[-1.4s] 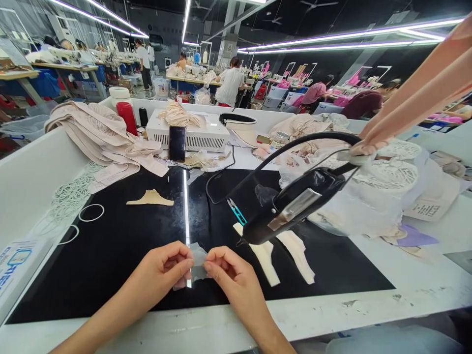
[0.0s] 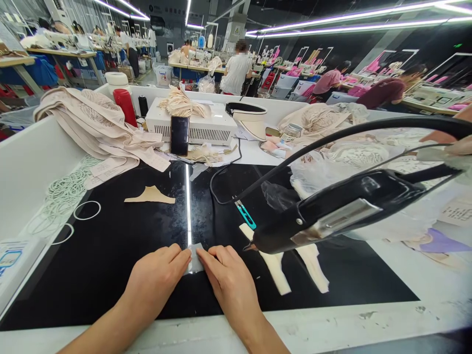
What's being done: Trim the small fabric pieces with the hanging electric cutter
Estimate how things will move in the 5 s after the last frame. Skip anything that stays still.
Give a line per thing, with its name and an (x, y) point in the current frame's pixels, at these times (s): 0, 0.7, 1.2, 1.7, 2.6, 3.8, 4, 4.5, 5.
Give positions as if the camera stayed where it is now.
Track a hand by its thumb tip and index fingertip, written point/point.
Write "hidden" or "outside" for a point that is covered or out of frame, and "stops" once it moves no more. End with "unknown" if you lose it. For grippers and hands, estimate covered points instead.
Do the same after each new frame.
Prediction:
small translucent gray fabric piece: (195, 259) (194, 260) (199, 259) (198, 263) (205, 260) stops
black electric cutter: (333, 211) (333, 211) (333, 211) (333, 211) (303, 206) (237, 200) (237, 198) (239, 199) (231, 198)
left hand: (185, 258)/(186, 258) (183, 255)/(187, 251) (199, 268)/(203, 257) (202, 271)/(201, 255) (208, 277)/(202, 258) (203, 278)/(203, 258) stops
right hand: (206, 257)/(196, 250) (206, 256)/(196, 248) (202, 258)/(195, 249) (202, 257)/(195, 247) (274, 222)/(285, 184) (217, 208)/(231, 187) (213, 212)/(227, 188) (212, 212)/(225, 193) (205, 211)/(218, 190)

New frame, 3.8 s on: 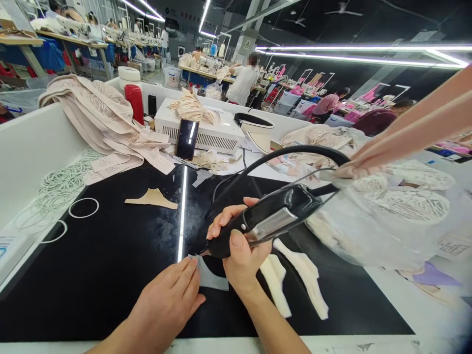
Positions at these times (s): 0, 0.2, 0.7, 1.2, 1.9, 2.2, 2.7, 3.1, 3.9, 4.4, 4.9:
small translucent gray fabric piece: (206, 275) (205, 274) (204, 275) (203, 274) (203, 274) (202, 273) (197, 269) (198, 267) stops
black electric cutter: (260, 221) (260, 220) (261, 221) (254, 219) (335, 272) (338, 278) (328, 269) (335, 269) (352, 276) (341, 271) (347, 287)
left hand: (202, 294)/(202, 271) (201, 292)/(201, 271) (202, 291)/(201, 271) (202, 291)/(201, 270) (204, 303)/(202, 276) (199, 298)/(203, 277) (216, 301)/(217, 281) (216, 304)/(219, 287) stops
right hand: (232, 225)/(246, 203) (229, 230)/(242, 204) (227, 230)/(239, 208) (220, 227)/(233, 205) (284, 278)/(290, 243) (288, 284)/(290, 247) (261, 276)/(284, 259) (267, 276)/(290, 259) (283, 283)/(294, 256) (286, 278)/(289, 255) (295, 290)/(295, 256)

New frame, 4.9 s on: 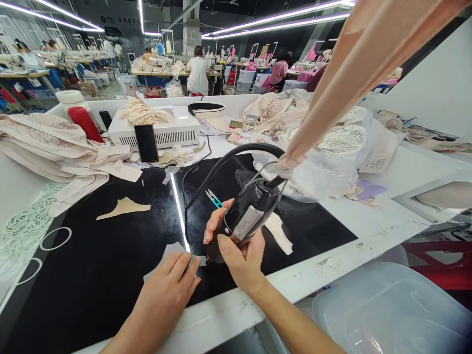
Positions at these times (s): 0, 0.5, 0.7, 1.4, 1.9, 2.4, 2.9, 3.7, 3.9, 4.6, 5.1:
small translucent gray fabric piece: (176, 251) (171, 258) (163, 267) (158, 272) (155, 274) (155, 273) (157, 275) (164, 261) (169, 257) (177, 258) (177, 256)
black electric cutter: (244, 214) (204, 212) (177, 217) (157, 223) (154, 223) (157, 222) (162, 221) (174, 217) (178, 208) (184, 204) (187, 203)
left hand: (197, 276)/(199, 260) (144, 284)/(147, 263) (148, 282)/(151, 267) (137, 292)/(150, 279) (135, 294)/(150, 277) (136, 292)/(151, 276) (133, 292)/(146, 275) (136, 283)/(154, 272) (150, 266)/(164, 250) (167, 289)/(178, 244) (169, 295)/(177, 243)
right hand: (218, 232)/(225, 209) (174, 241)/(189, 209) (144, 250)/(166, 209) (127, 252)/(145, 213) (124, 256)/(142, 214) (125, 252)/(143, 214) (129, 248)/(147, 215) (140, 255)/(166, 199) (149, 238)/(169, 195) (152, 228)/(174, 200) (161, 224)/(175, 195)

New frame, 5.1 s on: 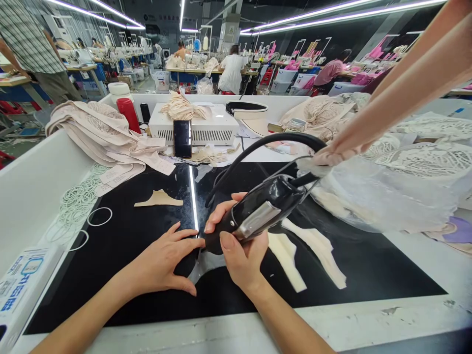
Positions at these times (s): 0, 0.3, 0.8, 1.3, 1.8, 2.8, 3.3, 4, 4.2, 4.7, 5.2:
small translucent gray fabric piece: (208, 261) (207, 261) (206, 261) (202, 269) (195, 275) (203, 253) (201, 258) stops
black electric cutter: (252, 213) (251, 214) (251, 217) (254, 226) (249, 242) (278, 234) (276, 223) (272, 221) (272, 223) (271, 226) (274, 230)
left hand: (198, 299)/(207, 246) (200, 300)/(207, 245) (200, 300)/(208, 245) (200, 297)/(209, 243) (199, 296)/(210, 249) (180, 239)/(189, 242) (191, 253)/(199, 247) (201, 287)/(214, 257) (201, 288)/(215, 258) stops
right hand: (221, 231)/(233, 201) (222, 230)/(233, 201) (219, 230)/(231, 203) (219, 243)/(229, 210) (211, 264)/(223, 224) (245, 245)/(256, 214) (239, 232)/(254, 208) (230, 234)/(251, 216) (230, 237)/(251, 217) (229, 239)/(250, 218) (235, 243)/(248, 220)

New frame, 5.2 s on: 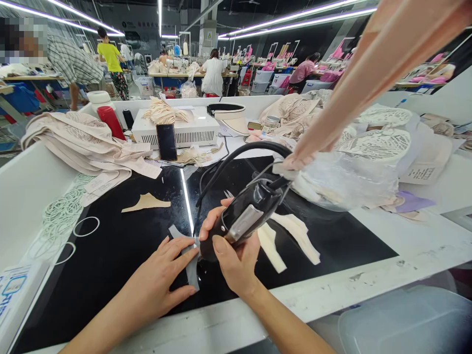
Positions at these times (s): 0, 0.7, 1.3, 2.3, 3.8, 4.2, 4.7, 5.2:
small translucent gray fabric piece: (191, 253) (190, 253) (191, 253) (192, 254) (189, 276) (189, 277) (190, 276) (195, 268)
black electric cutter: (243, 215) (240, 221) (242, 233) (254, 238) (235, 236) (241, 244) (242, 240) (247, 231)
left hand: (190, 285)/(202, 252) (190, 286)/(204, 252) (193, 286)/(205, 253) (165, 258)/(185, 263) (187, 275)/(198, 272) (186, 281)/(199, 272) (186, 281)/(201, 276) (184, 291)/(206, 280)
right hand: (211, 231)/(223, 210) (207, 238)/(217, 215) (209, 252)/(218, 222) (225, 260)/(233, 220) (201, 264)/(211, 222) (203, 267)/(216, 228) (208, 261)/(216, 225) (214, 249)/(223, 215)

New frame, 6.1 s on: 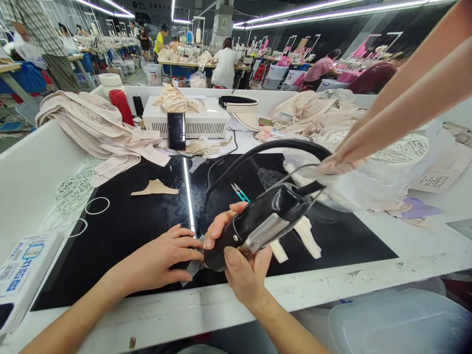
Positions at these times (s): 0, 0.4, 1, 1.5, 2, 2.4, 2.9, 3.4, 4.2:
small translucent gray fabric piece: (197, 262) (194, 267) (201, 256) (200, 255) (200, 253) stops
black electric cutter: (258, 224) (252, 229) (280, 218) (271, 213) (264, 217) (278, 214) (291, 213) (283, 210) (294, 179)
left hand: (192, 280)/(208, 266) (193, 291)/(211, 266) (197, 280)/(210, 262) (196, 270)/(216, 257) (195, 270)/(216, 262) (195, 269)/(214, 264) (195, 270)/(218, 262) (196, 270)/(216, 263) (196, 240)/(197, 244)
right hand: (223, 243)/(232, 209) (215, 251)/(224, 217) (249, 232)/(259, 202) (245, 228)/(257, 209) (238, 228)/(252, 217) (246, 226)/(264, 209) (265, 222)/(277, 204) (258, 219)/(272, 201) (211, 241)/(201, 231)

